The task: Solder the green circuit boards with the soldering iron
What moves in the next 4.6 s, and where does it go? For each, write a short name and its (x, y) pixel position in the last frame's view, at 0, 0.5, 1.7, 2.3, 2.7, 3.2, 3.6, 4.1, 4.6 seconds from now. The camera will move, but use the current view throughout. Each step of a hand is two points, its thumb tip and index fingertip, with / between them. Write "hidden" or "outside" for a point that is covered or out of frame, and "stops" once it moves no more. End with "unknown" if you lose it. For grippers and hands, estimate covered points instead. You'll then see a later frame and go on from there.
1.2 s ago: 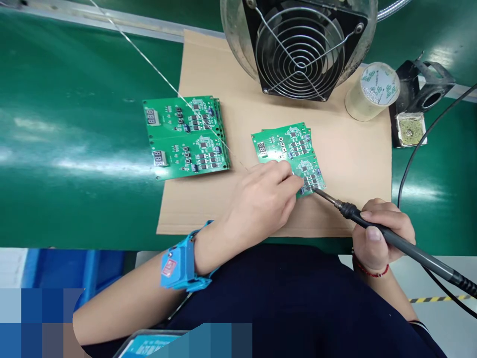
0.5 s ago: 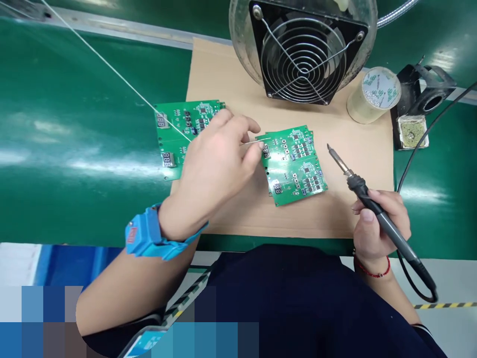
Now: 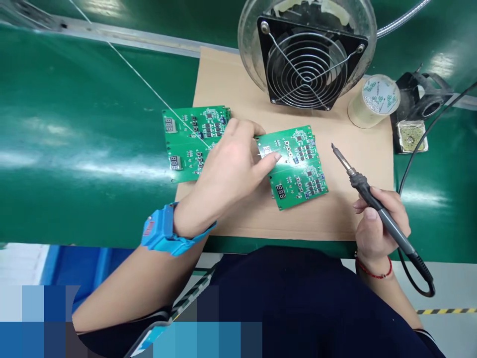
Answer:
soldering iron: (376, 207) (377, 206) (362, 189) (353, 204) (399, 151) (379, 160) (378, 161) (377, 161) (388, 161)
green circuit board: (294, 167) (190, 133) (190, 139) stops
solder wire: (149, 87) (28, 36) (142, 58) (130, 26) (171, 19) (191, 51) (205, 66) (216, 71) (147, 76)
left hand: (275, 156)/(265, 140) (166, 82)/(169, 93) (289, 172)/(287, 182) (271, 155)/(278, 157) (272, 133)/(277, 139) (275, 137)/(279, 143) (285, 141)/(286, 149) (290, 147)/(291, 157) (292, 192)/(293, 195)
right hand: (365, 210)/(367, 191) (367, 210)/(371, 193) (337, 184)/(342, 168) (335, 197)/(341, 175) (385, 142)/(378, 141) (363, 153)/(357, 151) (367, 155)/(361, 152) (365, 153)/(359, 153) (379, 155)/(371, 152)

